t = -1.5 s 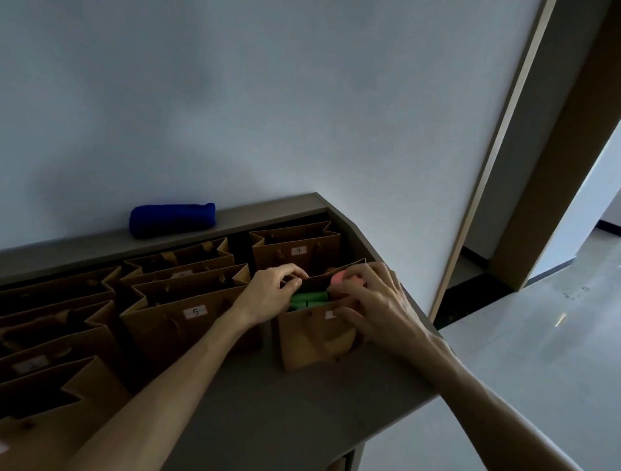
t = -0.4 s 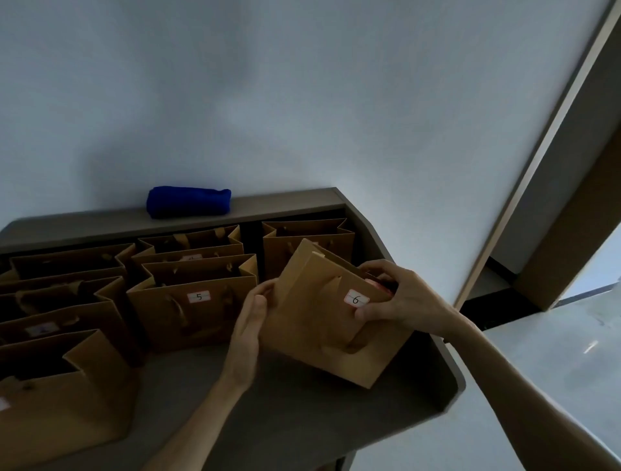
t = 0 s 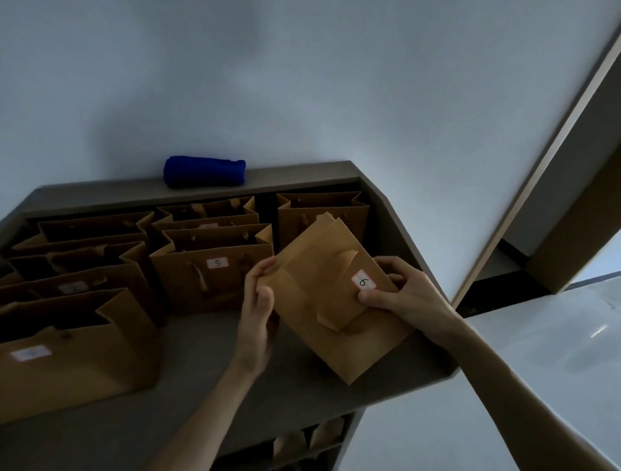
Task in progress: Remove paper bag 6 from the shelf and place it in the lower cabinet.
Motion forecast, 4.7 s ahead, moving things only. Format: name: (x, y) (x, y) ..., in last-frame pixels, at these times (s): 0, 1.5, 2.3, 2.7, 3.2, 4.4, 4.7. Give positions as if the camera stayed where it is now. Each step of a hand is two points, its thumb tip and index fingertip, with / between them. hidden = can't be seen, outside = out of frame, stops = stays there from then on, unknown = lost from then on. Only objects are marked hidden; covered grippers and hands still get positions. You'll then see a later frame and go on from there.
brown paper bag labeled 6: (332, 296) outside outside outside (247, 469) (248, 444) (245, 442)
left hand: (283, 289)/(277, 259) outside outside outside/(203, 445) (210, 459)/(212, 425) (227, 448)/(235, 437) (226, 451)/(235, 446)
right hand: (362, 292)/(366, 257) outside outside outside outside (248, 467)/(252, 439) (249, 455)/(248, 433)

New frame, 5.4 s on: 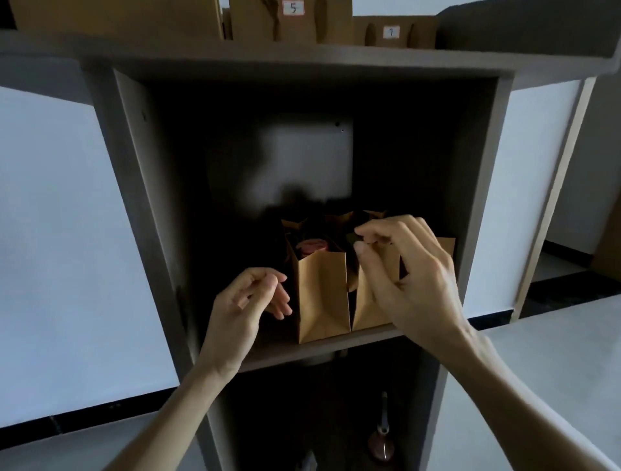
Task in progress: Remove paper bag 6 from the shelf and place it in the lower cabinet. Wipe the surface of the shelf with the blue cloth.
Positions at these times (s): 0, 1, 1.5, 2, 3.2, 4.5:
brown paper bag labeled 7: (393, 32) (393, 32) (393, 32) (393, 32) (387, 48) (438, 17)
left hand: (271, 278)/(285, 283) outside outside outside outside/(369, 3) outside
right hand: (363, 246)/(360, 233) outside outside outside (429, 24)/(422, 13) outside

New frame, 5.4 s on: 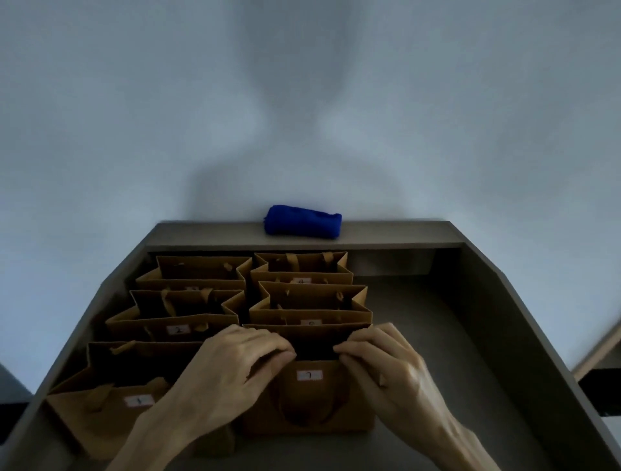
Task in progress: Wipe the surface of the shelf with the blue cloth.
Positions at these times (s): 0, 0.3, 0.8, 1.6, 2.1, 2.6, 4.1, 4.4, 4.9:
blue cloth: (303, 221) (303, 221) (298, 221) (335, 224) (448, 334) (430, 423) (409, 464) (473, 403) (412, 420)
left hand: (289, 357)/(299, 351) (292, 255)/(302, 251) (287, 233)/(288, 206) (323, 219)/(326, 204) (374, 333)/(372, 291) (351, 341)/(342, 305) (352, 329)/(347, 298) (360, 292)/(347, 266) (351, 286)/(346, 266)
right hand: (349, 358)/(334, 347) (342, 277)/(333, 270) (313, 233)/(306, 208) (336, 241)/(341, 209) (457, 344)/(461, 306) (423, 438)/(430, 401) outside/(406, 444) (478, 412)/(481, 385) (400, 439)/(395, 396)

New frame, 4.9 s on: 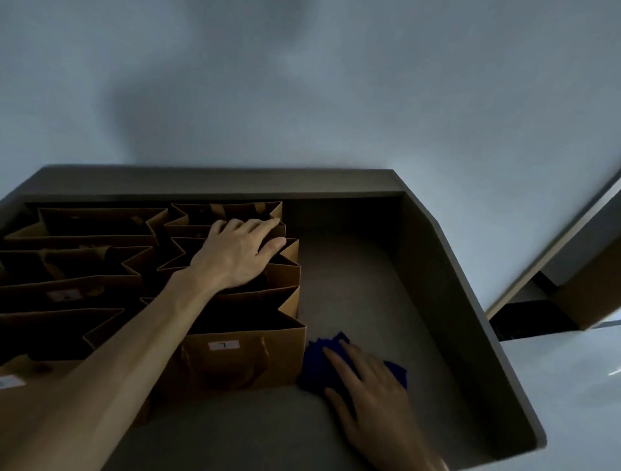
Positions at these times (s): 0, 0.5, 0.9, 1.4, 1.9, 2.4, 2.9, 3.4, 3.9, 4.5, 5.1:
brown paper bag labeled 7: (231, 348) (231, 348) (231, 348) (231, 348) (231, 348) (231, 348) (231, 348) (218, 350) (268, 312) (358, 296) (354, 301)
brown paper bag labeled 5: (267, 274) (267, 274) (267, 274) (267, 274) (267, 274) (267, 274) (267, 274) (231, 270) (280, 251) (378, 236) (369, 239)
brown paper bag labeled 4: (225, 216) (225, 216) (225, 216) (225, 216) (225, 216) (225, 216) (225, 216) (233, 222) (277, 212) (372, 205) (365, 206)
blue cloth: (338, 367) (322, 257) (328, 294) (349, 249) (362, 273) (361, 403) outside outside stops
left hand: (280, 237)/(278, 217) (278, 236)/(278, 216) (278, 232)/(276, 213) (274, 234)/(275, 215) (275, 235)/(275, 216) (274, 235)/(275, 217) (278, 239)/(276, 222) (214, 244)/(225, 224) (261, 233)/(272, 224) (357, 220)/(368, 217) (353, 218)/(362, 206)
right hand: (323, 387)/(323, 346) (312, 260)/(318, 242) (315, 313)/(319, 283) (325, 245)/(327, 230) (364, 284)/(363, 265) (361, 431)/(354, 389) outside/(179, 457) (244, 355)/(239, 322) (304, 305)/(300, 291) (412, 283)/(403, 268) (380, 293)/(376, 267)

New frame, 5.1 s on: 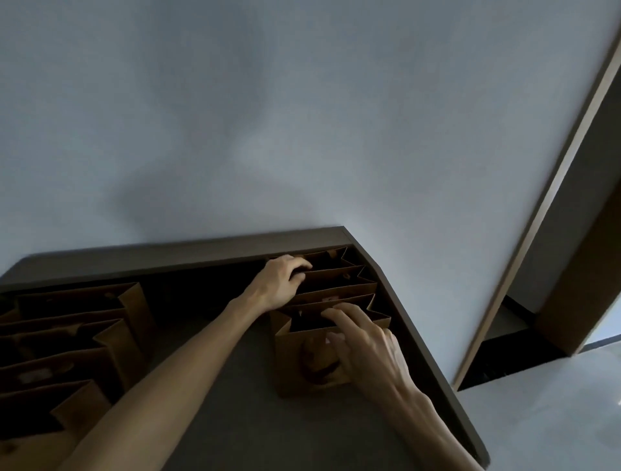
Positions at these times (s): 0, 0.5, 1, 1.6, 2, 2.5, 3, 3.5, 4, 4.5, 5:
brown paper bag labeled 7: (315, 350) (335, 342) stops
blue cloth: outside outside outside (147, 456) (165, 406) (157, 470) (194, 336) (218, 315) (211, 321) (192, 418) (201, 356)
left hand: (303, 272)/(311, 262) (186, 296)/(202, 294) (71, 322)/(87, 307) (97, 323)/(108, 306) (92, 326)/(105, 313) (105, 311)/(113, 307) (107, 308)/(118, 288) (106, 307)/(120, 291) stops
right hand: (326, 336)/(322, 313) outside/(181, 461) outside (142, 470)/(149, 416) (152, 425)/(161, 386) outside/(152, 461) (166, 342)/(172, 317) (194, 315)/(194, 293) (209, 328)/(213, 311) (183, 441)/(186, 406) (187, 373)/(193, 345)

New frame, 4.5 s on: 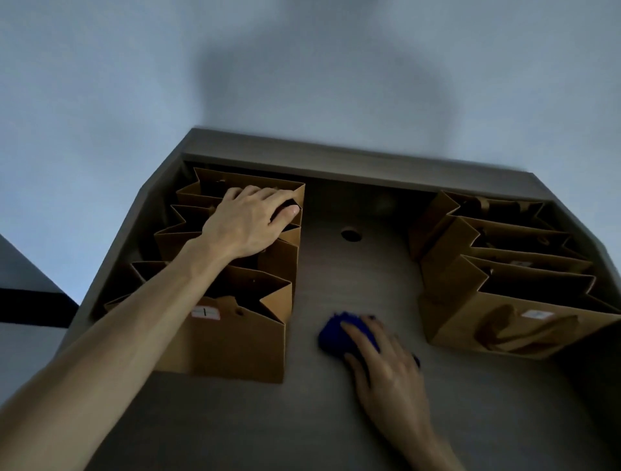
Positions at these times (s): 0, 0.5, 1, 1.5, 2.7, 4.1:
brown paper bag labeled 1: (218, 328) (218, 328) (218, 328) (218, 328) (345, 298) (376, 301)
brown paper bag labeled 2: (257, 257) (257, 257) (257, 257) (257, 257) (377, 228) (385, 232)
brown paper bag labeled 3: (247, 187) (247, 187) (247, 187) (247, 187) (368, 189) (382, 199)
blue cloth: (351, 336) (348, 276) (341, 400) (277, 457) (341, 430) (265, 440)
left hand: (292, 206)/(292, 191) (293, 206)/(294, 192) (293, 209)/(293, 193) (282, 207)/(278, 184) (355, 209)/(370, 207) (211, 212)/(221, 210)
right hand: (347, 355)/(347, 323) (339, 289)/(343, 264) (335, 432)/(320, 392) (270, 467)/(244, 409) (418, 284)/(421, 278) (268, 470)/(247, 421)

